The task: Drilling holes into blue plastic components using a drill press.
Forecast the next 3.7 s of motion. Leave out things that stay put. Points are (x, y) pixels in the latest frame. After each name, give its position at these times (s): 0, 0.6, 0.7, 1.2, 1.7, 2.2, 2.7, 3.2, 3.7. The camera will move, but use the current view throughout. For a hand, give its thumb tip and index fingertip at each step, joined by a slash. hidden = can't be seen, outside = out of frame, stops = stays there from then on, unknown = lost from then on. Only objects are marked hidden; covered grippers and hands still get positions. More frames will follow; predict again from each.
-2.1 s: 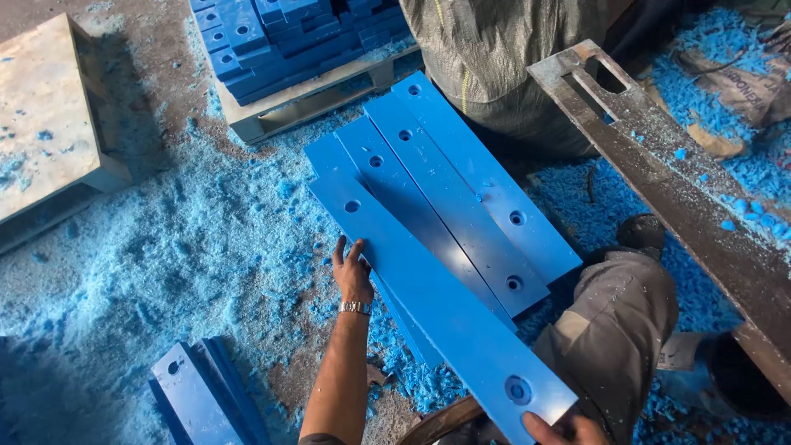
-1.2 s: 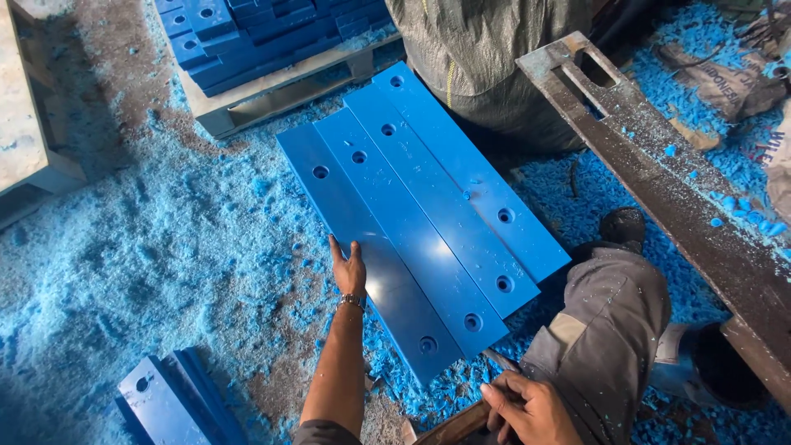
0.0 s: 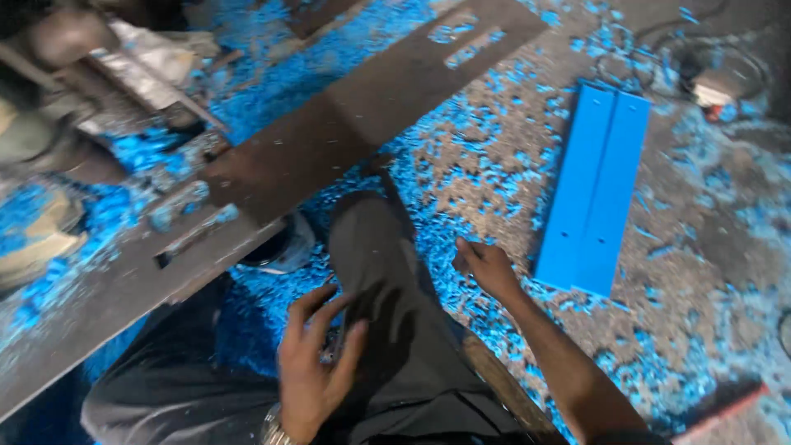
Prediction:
blue plastic plate with holes: (576, 185) (561, 166) (565, 166) (567, 155) (554, 148) (520, 165) (465, 228) (359, 280) (188, 389)
left hand: (357, 328)/(342, 296) (468, 245)/(458, 234) (471, 243)/(461, 232) (472, 248)/(465, 230) (465, 257)/(453, 243) (484, 226)/(477, 195) (432, 277)/(410, 240) outside/(127, 425) outside
right hand: (460, 244)/(459, 263) (511, 250)/(545, 241) (517, 243)/(556, 245) (522, 221)/(572, 234) (490, 244)/(535, 244) (496, 209)/(471, 214) (501, 231)/(476, 218) (481, 190)/(449, 181) (294, 258)/(297, 268)

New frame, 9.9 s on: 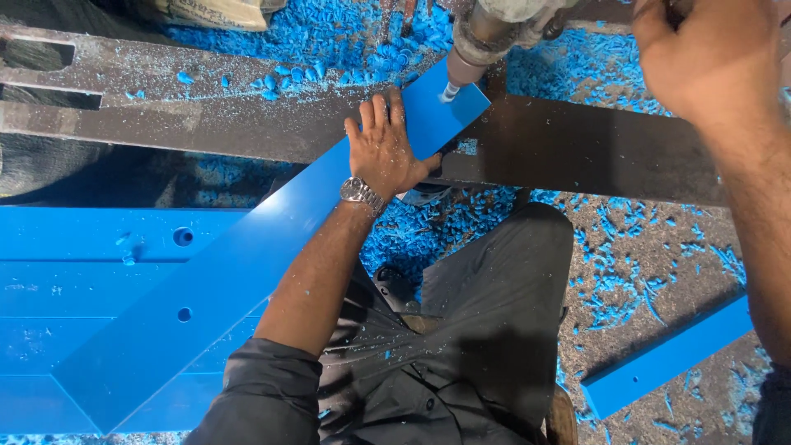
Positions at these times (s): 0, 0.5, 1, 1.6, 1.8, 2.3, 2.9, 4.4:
blue plastic plate with holes: (274, 241) (280, 237) (284, 239) (280, 238) (282, 238) (281, 239) (279, 232) (275, 222)
drill press feed handle: (674, 10) (673, 7) (658, 12) (655, 10) (646, 15) (648, 7) (644, 16) (642, 24)
left hand: (438, 162)/(389, 88) (441, 162)/(393, 86) (445, 162)/(396, 85) (444, 162)/(394, 88) (443, 166)/(393, 89) (444, 165)/(392, 90) (442, 166)/(392, 91) (411, 185)/(361, 115)
right hand: (661, 16)/(662, 14) (637, 2)/(629, 26) outside/(629, 39) (626, 7)/(626, 34) (625, 8)/(623, 31) (629, 15)/(620, 48) (626, 29)/(620, 48) (613, 43)/(608, 64)

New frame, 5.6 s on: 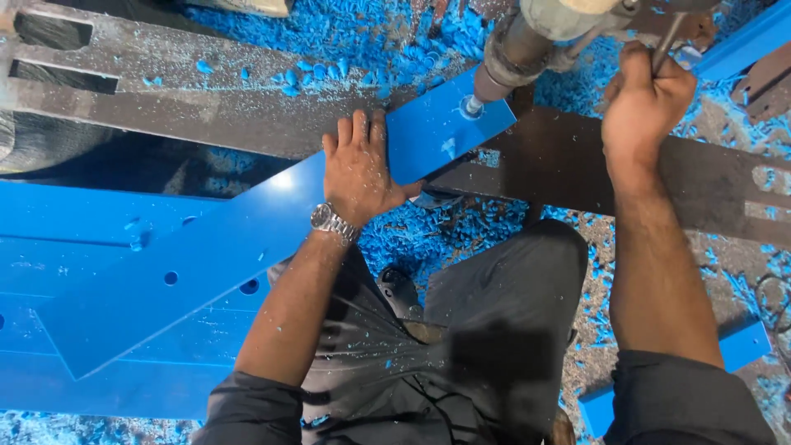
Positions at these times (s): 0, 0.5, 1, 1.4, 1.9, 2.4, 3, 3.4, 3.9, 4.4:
blue plastic plate with holes: (279, 216) (277, 214) (280, 207) (278, 196) (276, 183) (276, 169) (268, 171) (274, 168) (275, 166) (280, 174)
drill press feed handle: (666, 43) (659, 56) (660, 62) (668, 54) (660, 59) (656, 53) (645, 65) (659, 56) (665, 60) (656, 55)
right hand: (634, 44)/(619, 78) (635, 58)/(619, 87) (645, 56)/(623, 79) (648, 51)/(626, 81) (646, 56)/(624, 81) (638, 48)/(624, 77) (641, 53)/(634, 62) (640, 31)/(653, 16) (646, 56)/(677, 49) (664, 42)/(682, 31)

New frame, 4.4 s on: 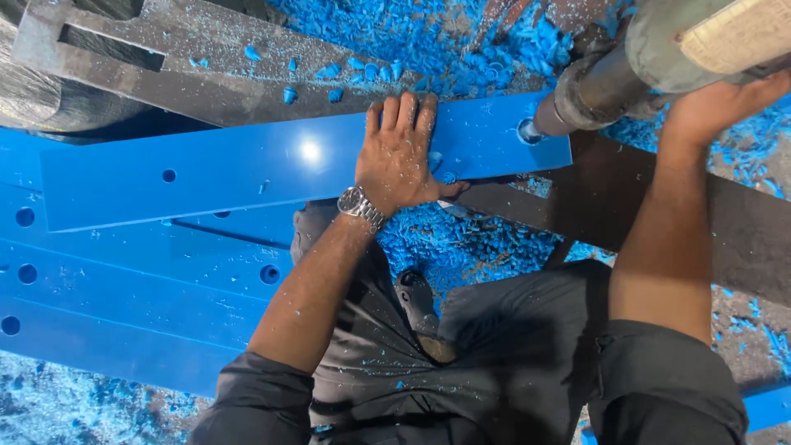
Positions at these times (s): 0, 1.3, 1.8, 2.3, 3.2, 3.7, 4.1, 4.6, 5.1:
blue plastic plate with holes: (309, 159) (295, 167) (291, 178) (336, 248) (327, 269) (326, 270) stops
drill press feed handle: (756, 72) hidden (730, 124) (730, 124) hidden hidden hidden hidden hidden
left hand: (464, 192)/(426, 95) (454, 187)/(410, 96) (452, 213)/(423, 117) (460, 305)/(451, 207) (472, 324)/(471, 237) (472, 327)/(469, 239) (473, 328)/(471, 240) (471, 321)/(469, 232) (472, 320)/(468, 231)

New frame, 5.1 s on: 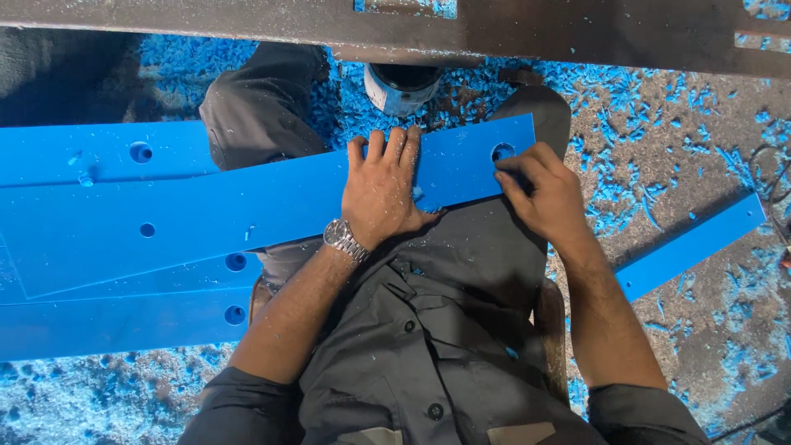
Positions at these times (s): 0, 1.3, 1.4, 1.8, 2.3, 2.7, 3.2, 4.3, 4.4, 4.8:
right hand: (498, 179)/(502, 167) (508, 180)/(511, 161) (506, 181)/(509, 169) (563, 124)/(582, 117) (508, 166)/(529, 161) (524, 162)/(519, 146) (516, 130)/(519, 107) (466, 114)/(485, 100) (498, 127)/(506, 109) (520, 163)/(509, 144)

